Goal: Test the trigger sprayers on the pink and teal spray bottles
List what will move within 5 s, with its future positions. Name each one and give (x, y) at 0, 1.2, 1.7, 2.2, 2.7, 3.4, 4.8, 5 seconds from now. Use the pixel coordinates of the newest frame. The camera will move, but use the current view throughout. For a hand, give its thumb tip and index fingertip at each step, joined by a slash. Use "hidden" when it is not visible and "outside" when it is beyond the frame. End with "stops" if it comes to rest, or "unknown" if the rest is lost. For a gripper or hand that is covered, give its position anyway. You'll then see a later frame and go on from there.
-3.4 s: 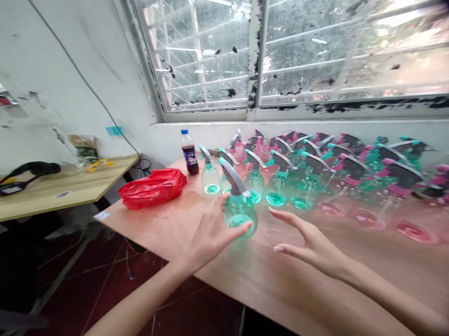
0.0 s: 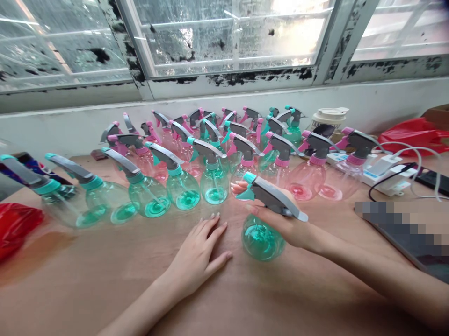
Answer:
right hand: (249, 208)/(236, 189) (248, 207)/(239, 197) (248, 208)/(236, 189) (245, 212)/(248, 208) (246, 213)/(236, 197) (247, 213)/(240, 200) (248, 213)/(242, 202) (245, 213)/(255, 212)

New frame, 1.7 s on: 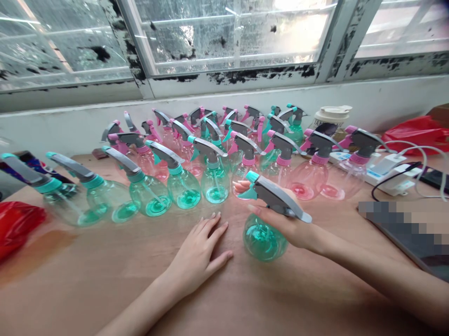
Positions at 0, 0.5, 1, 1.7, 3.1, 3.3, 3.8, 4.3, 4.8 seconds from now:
teal spray bottle with grey trigger head: (265, 225) (267, 227) (267, 226) (268, 225) (268, 225) (269, 225) (270, 224) (259, 239) (117, 320)
left hand: (231, 253)/(229, 226) (230, 252)/(228, 225) (230, 252)/(228, 225) (230, 251)/(228, 225) (229, 252)/(228, 226) (229, 251)/(228, 225) (229, 251)/(228, 225) (240, 268)/(233, 226) outside/(153, 276)
right hand: (250, 207)/(237, 188) (246, 212)/(249, 207) (248, 212)/(237, 196) (248, 212)/(241, 199) (249, 212)/(244, 201) (246, 212)/(257, 211) (249, 211)/(241, 195) (240, 223)/(239, 195) outside/(100, 259)

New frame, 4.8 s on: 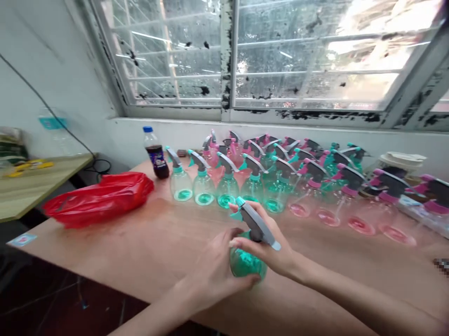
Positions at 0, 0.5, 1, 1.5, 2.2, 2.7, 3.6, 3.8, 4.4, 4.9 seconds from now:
teal spray bottle with grey trigger head: (248, 245) (145, 175) (159, 180) (159, 173) stops
teal spray bottle with grey trigger head: (180, 180) (180, 180) (180, 180) (180, 180) (174, 191) (260, 252) (337, 233) (335, 229) stops
left hand: (253, 276)/(249, 236) (149, 187)/(139, 172) (163, 186)/(159, 177) (174, 187)/(165, 178) (180, 192)/(166, 189) (270, 273)/(253, 246) (290, 272)/(291, 233) (291, 274)/(289, 234) (291, 272)/(293, 235) (293, 271)/(296, 234)
right hand: (230, 242)/(237, 209) (226, 248)/(229, 226) (239, 246)/(240, 232) (242, 246)/(242, 234) (227, 258)/(227, 245) (245, 253)/(246, 203) (321, 220)/(308, 208) (319, 217)/(311, 210) (317, 217)/(308, 206) (318, 216)/(306, 205)

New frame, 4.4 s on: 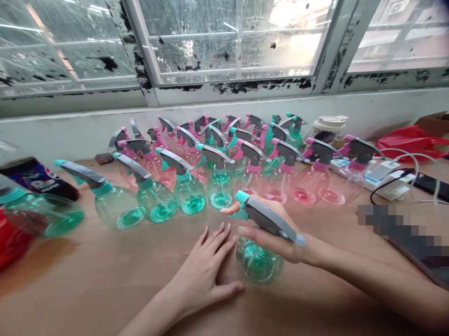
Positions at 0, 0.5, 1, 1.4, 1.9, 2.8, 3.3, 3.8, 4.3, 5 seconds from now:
right hand: (242, 232)/(232, 218) (243, 231)/(229, 218) (245, 230)/(244, 229) (244, 237)/(234, 223) (243, 239)/(234, 218) (243, 236)/(230, 218) (244, 237)/(228, 215) (242, 237)/(236, 225) (245, 236)/(235, 220) (245, 235)/(236, 220)

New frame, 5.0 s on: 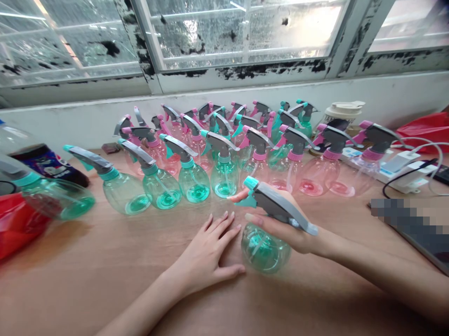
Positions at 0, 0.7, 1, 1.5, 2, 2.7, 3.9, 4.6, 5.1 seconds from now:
teal spray bottle with grey trigger head: (267, 234) (268, 235) (271, 238) (205, 269) (71, 263) (88, 202) (87, 190) stops
teal spray bottle with grey trigger head: (123, 188) (123, 188) (123, 188) (123, 188) (123, 188) (123, 188) (120, 198) (211, 267) (263, 245)
left hand: (244, 271)/(242, 227) (245, 272)/(244, 227) (252, 278)/(245, 224) (221, 289)/(209, 242) (71, 280)/(65, 253) (85, 211)/(67, 199) (133, 199)/(107, 201) (235, 283)/(196, 255) (279, 272)/(251, 225)
right hand: (247, 220)/(239, 206) (249, 221)/(235, 206) (254, 224)/(235, 205) (146, 283)/(165, 231) (104, 309)/(116, 264) (180, 328)/(180, 317) outside (199, 287)/(203, 210) (246, 226)/(242, 202)

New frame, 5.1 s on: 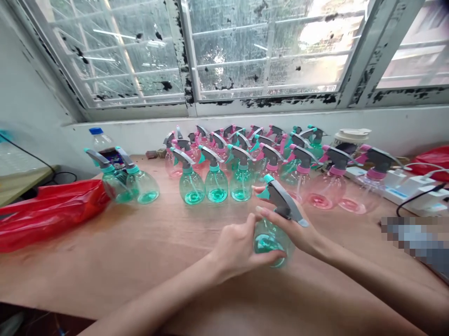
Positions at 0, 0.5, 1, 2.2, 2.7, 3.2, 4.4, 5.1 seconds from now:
teal spray bottle with grey trigger head: (272, 231) (272, 208) (273, 206) (274, 206) stops
left hand: (284, 256)/(263, 220) (253, 249)/(252, 218) stops
right hand: (259, 210)/(257, 195) (263, 195)/(256, 180) (262, 194)/(259, 184) (263, 194)/(256, 180) (263, 194)/(256, 182) (264, 193)/(258, 183) (265, 192)/(261, 185) (266, 195)/(259, 180)

